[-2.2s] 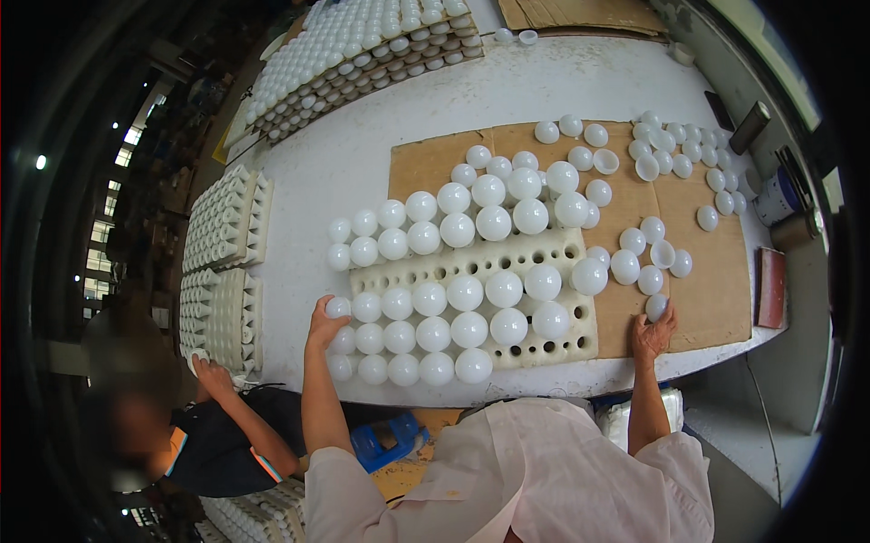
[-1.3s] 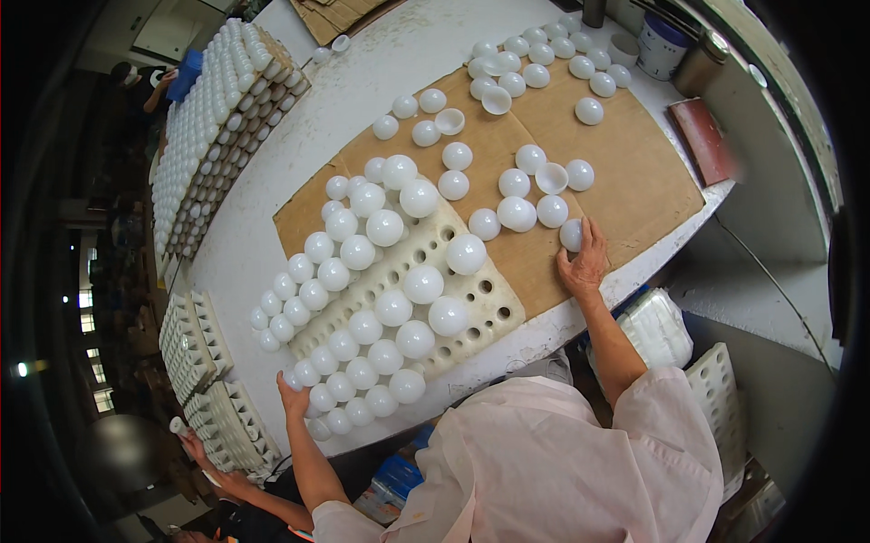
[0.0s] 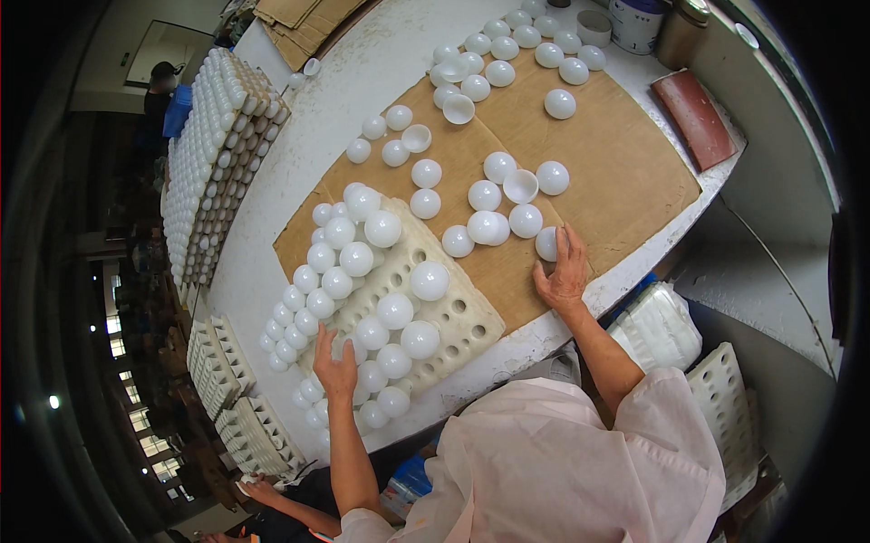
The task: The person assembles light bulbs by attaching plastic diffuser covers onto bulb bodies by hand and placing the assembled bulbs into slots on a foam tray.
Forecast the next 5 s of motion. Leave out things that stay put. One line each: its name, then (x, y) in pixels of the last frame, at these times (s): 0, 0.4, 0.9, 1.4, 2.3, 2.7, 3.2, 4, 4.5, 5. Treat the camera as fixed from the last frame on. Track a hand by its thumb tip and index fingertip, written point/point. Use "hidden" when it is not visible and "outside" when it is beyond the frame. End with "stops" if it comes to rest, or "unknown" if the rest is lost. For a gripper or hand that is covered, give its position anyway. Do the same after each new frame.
white plastic diffuser cover: (549, 244) (549, 244) (549, 244) (549, 244) (549, 244) (549, 244) (539, 253) (537, 293) (561, 348) (464, 357)
white LED bulb body: hidden hidden hidden hidden hidden hidden hidden (292, 378) (298, 386) (271, 414)
left hand: (347, 345)/(335, 331) (378, 346)/(353, 326) (401, 342)/(369, 315) (407, 339)/(379, 320) (385, 336)/(397, 298) (434, 375)/(432, 366) (343, 427)/(340, 418) (304, 413)/(297, 411) (304, 376)/(311, 387) (278, 415)/(276, 402)
right hand: (544, 265)/(560, 229) (544, 267)/(558, 231) (541, 267)/(552, 234) (544, 264)/(555, 231) (474, 399)/(423, 330) (542, 264)/(538, 233) (538, 267)/(540, 230) (530, 307)/(540, 268) (535, 368)/(561, 325) (444, 396)/(457, 321)

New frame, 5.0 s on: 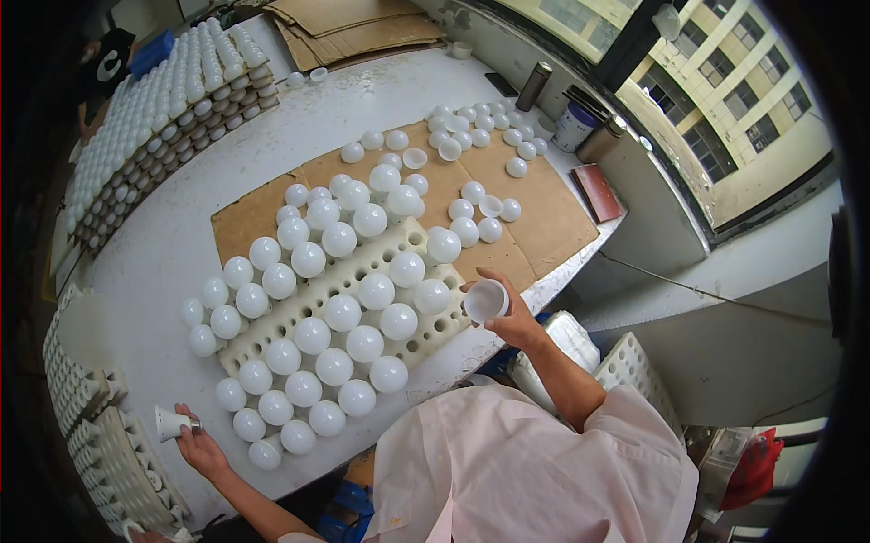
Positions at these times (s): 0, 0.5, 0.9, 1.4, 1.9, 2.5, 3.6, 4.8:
white plastic diffuser cover: (485, 300) (465, 321) (470, 335) (454, 359) (451, 376) (473, 316) (420, 354) (420, 354)
white plastic diffuser cover: (464, 231) (464, 231) (464, 231) (464, 231) (464, 231) (464, 231) (464, 231) (477, 247)
white LED bulb body: (173, 424) (427, 359) (437, 361) (428, 371) (427, 385) (441, 326) hidden hidden
left hand: (179, 428)/(174, 412) (446, 381)/(428, 355) (457, 384)/(439, 364) (447, 389)/(428, 376) (446, 397)/(431, 379) (379, 387)/(355, 363) (242, 412)/(237, 396) (354, 402)/(341, 372)
right hand: (484, 326)/(478, 271) (467, 356)/(443, 304) (474, 370)/(443, 323) (455, 388)/(423, 343) (445, 397)/(419, 366) (459, 337)/(454, 302) (495, 309)/(498, 288) (495, 244)/(466, 230)

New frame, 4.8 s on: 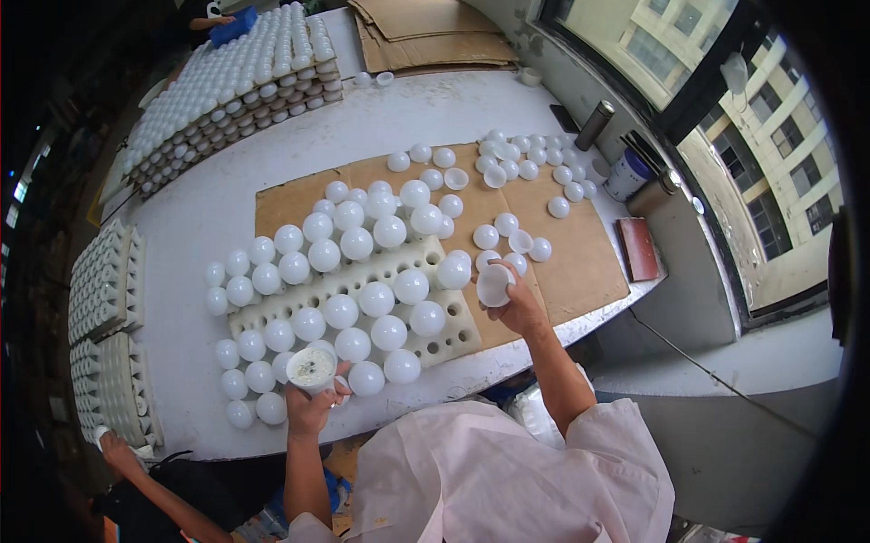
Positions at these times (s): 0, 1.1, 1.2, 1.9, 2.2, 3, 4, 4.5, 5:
white plastic diffuser cover: (495, 285) (421, 387) (419, 393) (417, 410) (427, 406) (465, 309) stops
white plastic diffuser cover: (487, 259) (487, 259) (487, 259) (487, 259) (487, 259) (487, 259) (551, 294) (495, 305) (445, 362)
white LED bulb body: (313, 371) (390, 394) (392, 396) (392, 409) (403, 406) hidden hidden hidden hidden
white LED bulb body: hidden hidden hidden hidden hidden hidden hidden (212, 402) (406, 382)
left hand: (329, 393)/(329, 363) (404, 419)/(398, 395) (405, 422)/(398, 398) (407, 432)/(402, 409) (417, 427)/(411, 407) (314, 401)/(313, 389) (267, 392)/(256, 376) (232, 412)/(229, 391) (418, 411)/(412, 375)
right hand: (511, 287)/(491, 265) (421, 417)/(404, 366) (417, 421)/(400, 370) (412, 427)/(391, 390) (422, 423)/(406, 395) (485, 294)/(491, 265) (540, 292)/(549, 277) (482, 328)/(497, 279) (443, 397)/(426, 341)

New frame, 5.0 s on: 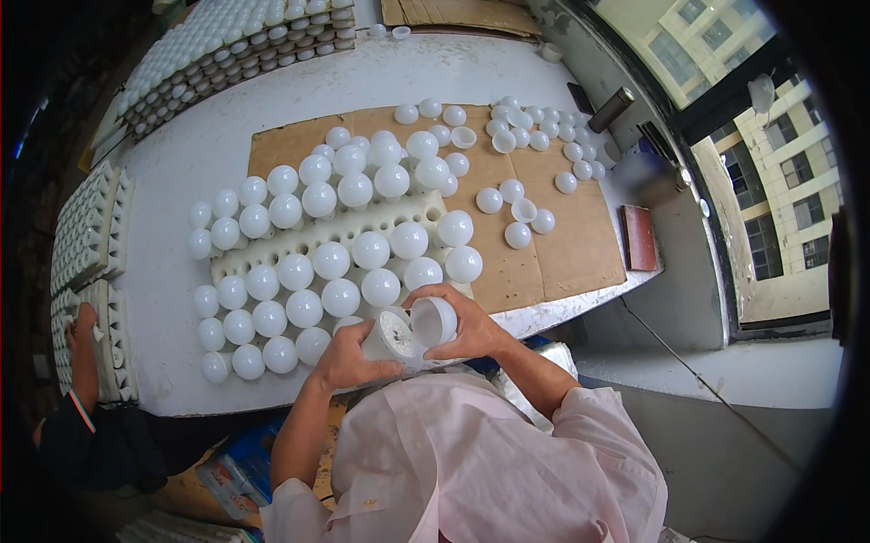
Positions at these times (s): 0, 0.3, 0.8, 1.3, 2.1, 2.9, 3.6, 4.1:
white plastic diffuser cover: (434, 320) (433, 330) (408, 353) (395, 368) (409, 372) (413, 325) (424, 314) (424, 314)
white LED bulb body: (389, 339) (391, 342) (380, 355) (370, 366) (383, 367) (386, 352) hidden hidden
left hand: (400, 372)/(396, 333) (403, 375)/(398, 336) (394, 386)/(386, 356) (389, 392)/(380, 366) (402, 374)/(397, 365) (372, 324)/(406, 337) (277, 360)/(283, 349) (200, 355)/(189, 344)
right hand: (428, 358)/(415, 296) (427, 367)/(412, 306) (405, 382)/(387, 324) (390, 388)/(366, 341) (397, 386)/(380, 357) (411, 358)/(406, 295) (490, 262)/(497, 239) (508, 248)/(522, 231)

